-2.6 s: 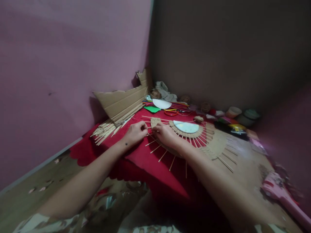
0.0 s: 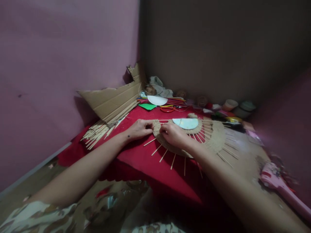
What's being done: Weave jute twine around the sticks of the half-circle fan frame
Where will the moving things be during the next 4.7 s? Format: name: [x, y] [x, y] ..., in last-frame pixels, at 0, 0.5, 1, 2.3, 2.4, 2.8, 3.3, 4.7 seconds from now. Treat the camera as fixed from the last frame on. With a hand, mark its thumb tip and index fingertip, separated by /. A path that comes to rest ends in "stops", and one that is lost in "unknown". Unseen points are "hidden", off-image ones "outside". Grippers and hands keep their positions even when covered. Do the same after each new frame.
left hand: [153, 130]/[153, 132] [152, 131]/[152, 133] [152, 128]/[152, 131] [136, 127]/[135, 130] [136, 127]/[135, 131] [137, 127]/[136, 129] [137, 129]/[136, 129] [148, 122]/[149, 123]
right hand: [163, 132]/[160, 135] [167, 135]/[162, 136] [167, 134]/[162, 132] [165, 133]/[161, 131] [166, 133]/[160, 131] [166, 133]/[160, 132] [157, 130]/[152, 128] [156, 121]/[153, 116]

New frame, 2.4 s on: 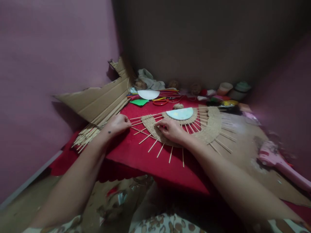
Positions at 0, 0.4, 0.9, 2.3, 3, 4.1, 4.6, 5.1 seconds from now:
half-circle stick fan frame with woven jute: [183, 129] [183, 129] [183, 129] [180, 130] [173, 127] [180, 128] stops
small ball of jute twine: [178, 106] [178, 106] [178, 106] [178, 106] [131, 100] [143, 105] stops
left hand: [129, 126]/[128, 129] [130, 125]/[130, 127] [130, 127]/[129, 128] [140, 119]/[142, 120] [141, 115]/[140, 117] [143, 113]/[138, 116] [141, 111]/[138, 115] [141, 111]/[137, 115]
right hand: [160, 128]/[155, 126] [160, 127]/[155, 127] [151, 125]/[146, 123] [149, 116]/[146, 112] [137, 101]/[130, 100] [144, 124]/[144, 118] stops

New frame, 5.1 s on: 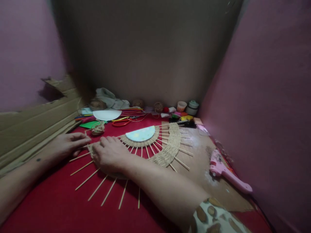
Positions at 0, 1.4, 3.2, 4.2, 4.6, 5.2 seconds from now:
half-circle stick fan frame with woven jute: [142, 150] [138, 155] [135, 155] [135, 157] [130, 159] [134, 156]
left hand: [92, 138]/[88, 143] [93, 143]/[87, 147] [86, 141]/[86, 144] [91, 148]/[96, 147] [84, 159]/[89, 158] [82, 167]/[83, 169]
right hand: [89, 156]/[96, 149] [96, 157]/[94, 148] [88, 150]/[87, 146] [87, 162]/[82, 165] [85, 165]/[81, 168] [96, 162]/[90, 166]

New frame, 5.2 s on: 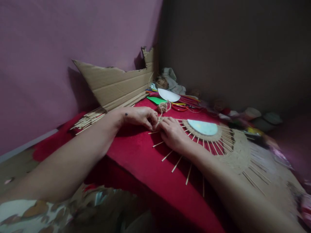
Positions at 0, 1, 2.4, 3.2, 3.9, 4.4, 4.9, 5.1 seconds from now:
half-circle stick fan frame with woven jute: [201, 144] [200, 145] [201, 146] [203, 146] [204, 145] [205, 146] [206, 147] [207, 148]
left hand: [154, 131]/[153, 133] [149, 131]/[148, 132] [152, 134]/[150, 131] [154, 130]/[156, 126] [137, 140]/[131, 140] [153, 134]/[151, 136] [151, 133]/[149, 136] [154, 129]/[153, 129]
right hand: [162, 132]/[156, 132] [162, 128]/[158, 131] [162, 128]/[156, 130] [164, 132]/[165, 135] [164, 134]/[166, 137] [164, 134]/[165, 136] [175, 135]/[176, 137] [177, 139]/[177, 140]

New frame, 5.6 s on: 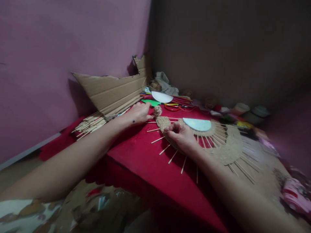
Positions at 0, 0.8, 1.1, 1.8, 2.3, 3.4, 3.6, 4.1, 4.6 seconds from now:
small ball of jute twine: [157, 111] [164, 97] [160, 96] [195, 68] [192, 70] [198, 69] [199, 69] [212, 118] [212, 118]
left hand: [155, 117]/[155, 109] [167, 108]/[170, 102] [161, 101]/[168, 95] [199, 70]/[198, 66] [199, 66]/[200, 64] unknown

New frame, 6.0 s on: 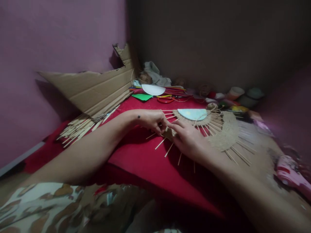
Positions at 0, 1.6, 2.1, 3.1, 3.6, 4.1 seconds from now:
right hand: [174, 133]/[169, 131] [157, 153]/[157, 157] [164, 150]/[161, 154] [164, 148]/[162, 150] [164, 147]/[161, 148] [174, 138]/[176, 140]

